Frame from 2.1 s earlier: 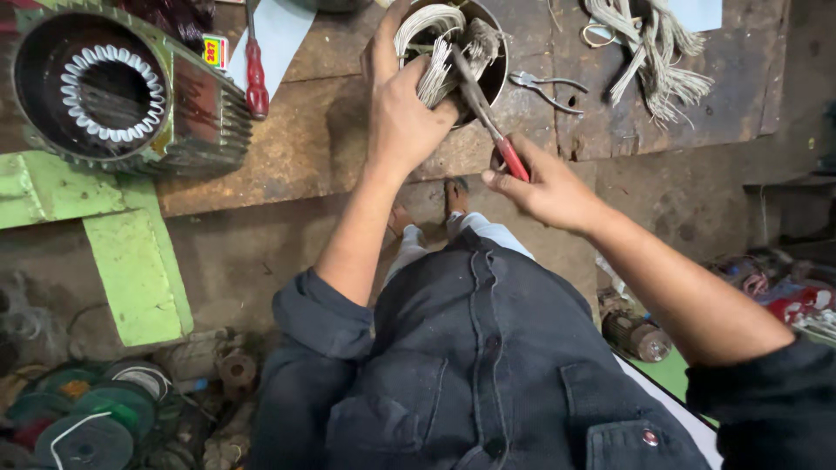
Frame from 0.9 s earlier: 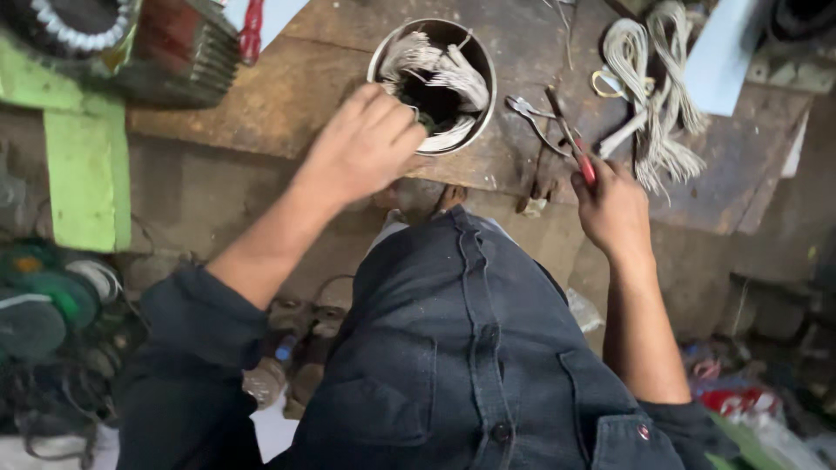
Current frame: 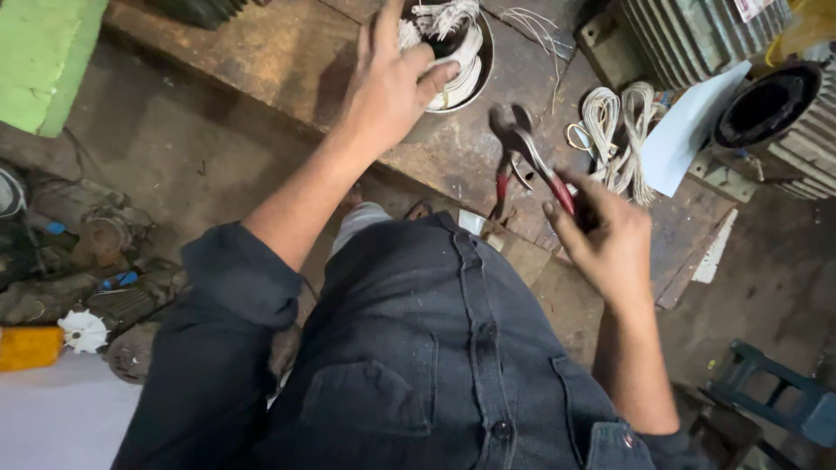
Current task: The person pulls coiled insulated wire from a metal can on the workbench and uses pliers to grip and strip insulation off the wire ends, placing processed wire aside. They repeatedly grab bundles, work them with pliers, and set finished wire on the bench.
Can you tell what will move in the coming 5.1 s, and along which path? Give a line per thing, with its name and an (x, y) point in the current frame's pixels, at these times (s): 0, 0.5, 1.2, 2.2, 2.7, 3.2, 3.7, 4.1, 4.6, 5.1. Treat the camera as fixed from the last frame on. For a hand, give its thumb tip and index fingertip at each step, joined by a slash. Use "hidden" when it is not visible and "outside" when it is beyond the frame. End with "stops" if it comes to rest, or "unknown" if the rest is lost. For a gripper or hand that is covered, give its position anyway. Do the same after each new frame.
cylindrical metal can with white wire windings: (434, 55) (432, 51) (428, 45) (427, 38) (427, 38) (438, 23) (442, 34) (442, 35) stops
large red-handled cutting pliers: (525, 159) (494, 96) (479, 126) (476, 143) (480, 145) (478, 127) (477, 119) (458, 134) (451, 132) (439, 148)
short bunch of white wire: hidden hidden (433, 67) (431, 68) (431, 68) (444, 63) (427, 78) (422, 77) (422, 78) (412, 78)
left hand: (452, 71)/(428, 67) (446, 71)/(435, 71) (436, 73)/(426, 56) (491, 175)/(496, 171) (477, 183)/(487, 179) (455, 91)/(439, 56) (429, 107)/(422, 65) (428, 107)/(422, 66) (432, 111)/(420, 69) (421, 103)/(406, 68)
right hand: (549, 209)/(565, 177) (526, 99)/(527, 67) (499, 161)/(511, 129) (453, 217)/(453, 229) (427, 195)/(436, 195) (463, 173)/(484, 169) (467, 164)/(506, 176) (435, 185)/(460, 195) (455, 181)/(443, 173) (423, 202)/(416, 157)

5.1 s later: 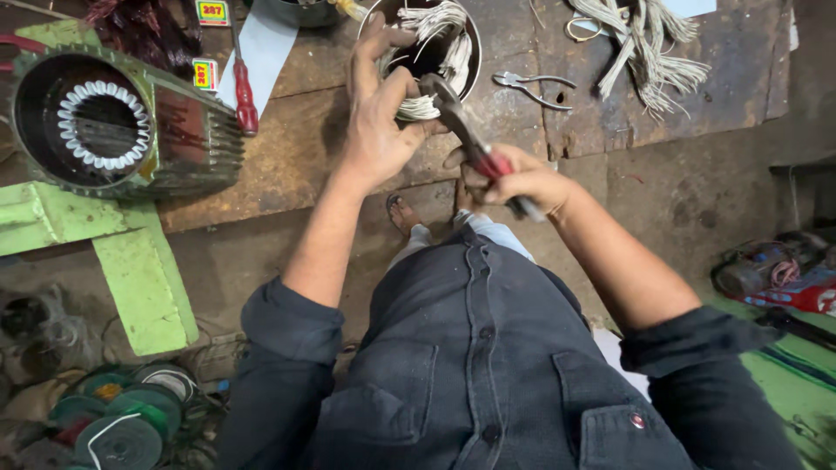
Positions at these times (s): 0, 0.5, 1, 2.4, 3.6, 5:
large red-handled cutting pliers: (475, 144) (476, 129) (538, 88) (624, 110) (497, 89) (509, 107)
short bunch of white wire: (418, 107) (423, 108) (375, 34) hidden hidden hidden
left hand: (439, 121)/(409, 104) (444, 128)/(413, 100) (386, 37)/(358, 15) (441, 103)/(422, 82) (434, 96)/(420, 80) (551, 127)/(553, 117)
right hand: (496, 199)/(460, 163) (487, 169)/(485, 135) (511, 136)/(541, 103) (627, 148)/(627, 103) (519, 40)/(483, 51) (540, 182)/(548, 181)

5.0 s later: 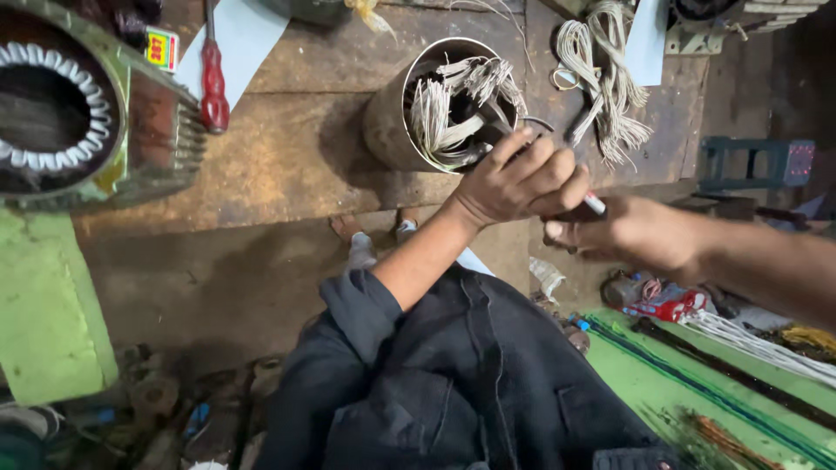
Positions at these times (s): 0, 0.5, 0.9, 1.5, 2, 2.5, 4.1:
cylindrical metal can with white wire windings: (447, 107) (447, 107) (447, 94) (449, 96) (453, 95) (459, 96) (485, 110)
large red-handled cutting pliers: (529, 154) (529, 173) (517, 138) (517, 150) (502, 155) (513, 148) (544, 159)
left hand: (569, 180)/(579, 175) (504, 168)/(509, 146) (483, 142)/(459, 116) (484, 163)/(455, 126) (478, 164)/(451, 130) (453, 115)/(440, 99) (521, 59)/(488, 33)
right hand: (556, 231)/(550, 225) (539, 213)/(556, 191) (551, 178)/(572, 167) (534, 178)/(554, 190) (505, 191)/(508, 223) (522, 191)/(556, 171) (566, 177)/(580, 179)

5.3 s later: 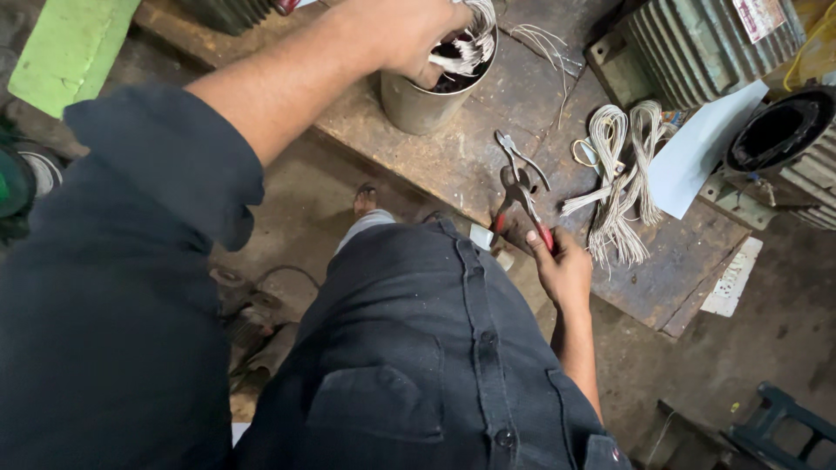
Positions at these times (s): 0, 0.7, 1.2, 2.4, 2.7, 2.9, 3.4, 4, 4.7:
cylindrical metal can with white wire windings: (436, 65) (437, 65) (433, 61) (431, 42) (421, 41) (421, 41) (421, 41) (421, 41) (437, 46)
large red-handled cutting pliers: (521, 211) (506, 183) (465, 109) (438, 89) (461, 112) (470, 132) (470, 156) (474, 124) (491, 110)
left hand: (425, 82)/(456, 34) (441, 63)/(462, 27) (428, 82)/(433, 54) (423, 59)/(427, 48) (448, 182)/(488, 101) (493, 168)/(503, 99) (477, 172)/(484, 151) (460, 152)/(471, 127) (430, 87)/(427, 60)
right hand: (530, 235)/(546, 247) (524, 223)/(535, 200) (497, 118)/(517, 115) (453, 60)/(476, 65) (491, 105)/(512, 100) (485, 165)/(501, 172) (459, 216)/(459, 264) (459, 212)/(490, 209) (504, 141)/(567, 148)

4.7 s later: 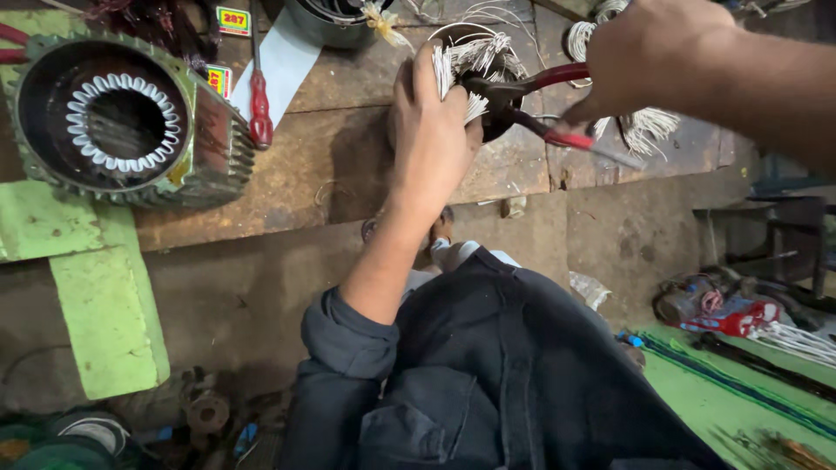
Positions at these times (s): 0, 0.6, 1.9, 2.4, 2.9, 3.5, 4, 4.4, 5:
cylindrical metal can with white wire windings: (457, 86) (464, 86) (462, 85) (456, 86) (454, 88) (469, 82) (453, 92) (415, 90) (454, 115)
large red-handled cutting pliers: (533, 104) (520, 131) (523, 124) (530, 126) (527, 130) (595, 124) (569, 102) stops
left hand: (473, 123)/(458, 103) (472, 129)/(458, 104) (467, 130)/(449, 107) (473, 138)/(447, 117) (471, 157)/(441, 124) (516, 143)/(506, 125) (440, 62)/(418, 42) (394, 66)/(378, 45) (401, 126)/(385, 143)
right hand: (572, 124)/(624, 92) (543, 186)/(546, 194) (565, 146)/(578, 138) (561, 169)/(570, 154) (577, 163)/(559, 170) (618, 150)/(614, 130) (550, 140)/(570, 106) (469, 54)/(418, 69) (517, 79)/(495, 76)

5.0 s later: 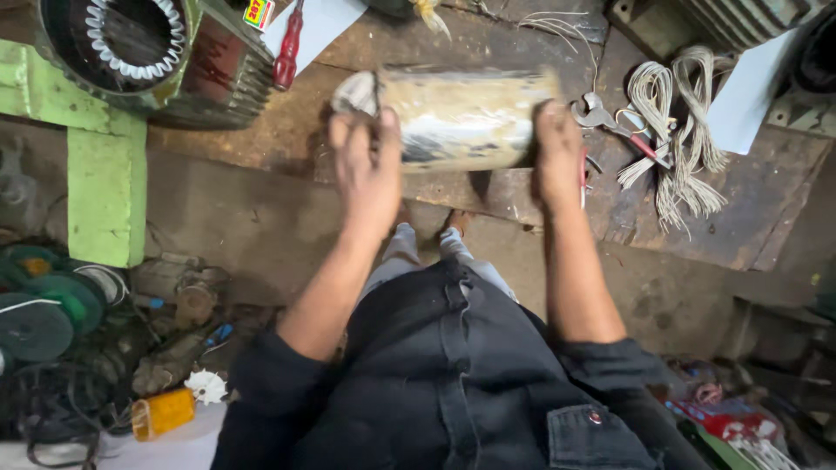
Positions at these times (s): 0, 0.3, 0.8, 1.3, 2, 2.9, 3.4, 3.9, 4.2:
cylindrical metal can with white wire windings: (464, 120) (513, 104) (465, 87) (493, 82) (487, 79) (484, 77) (484, 87) (484, 96) (470, 92)
left hand: (390, 116)/(380, 126) (421, 160)/(419, 158) (420, 135)/(410, 120) (509, 149)/(495, 96) (532, 123)/(496, 17) (534, 99)/(500, 31) unknown
right hand: (546, 104)/(532, 92) (550, 147)/(589, 110) (433, 163)/(450, 113) (541, 215)/(551, 203) (564, 228)/(574, 217) (576, 228)/(587, 216) (579, 233)/(590, 220) (558, 201)/(578, 179) (564, 202)/(568, 185)

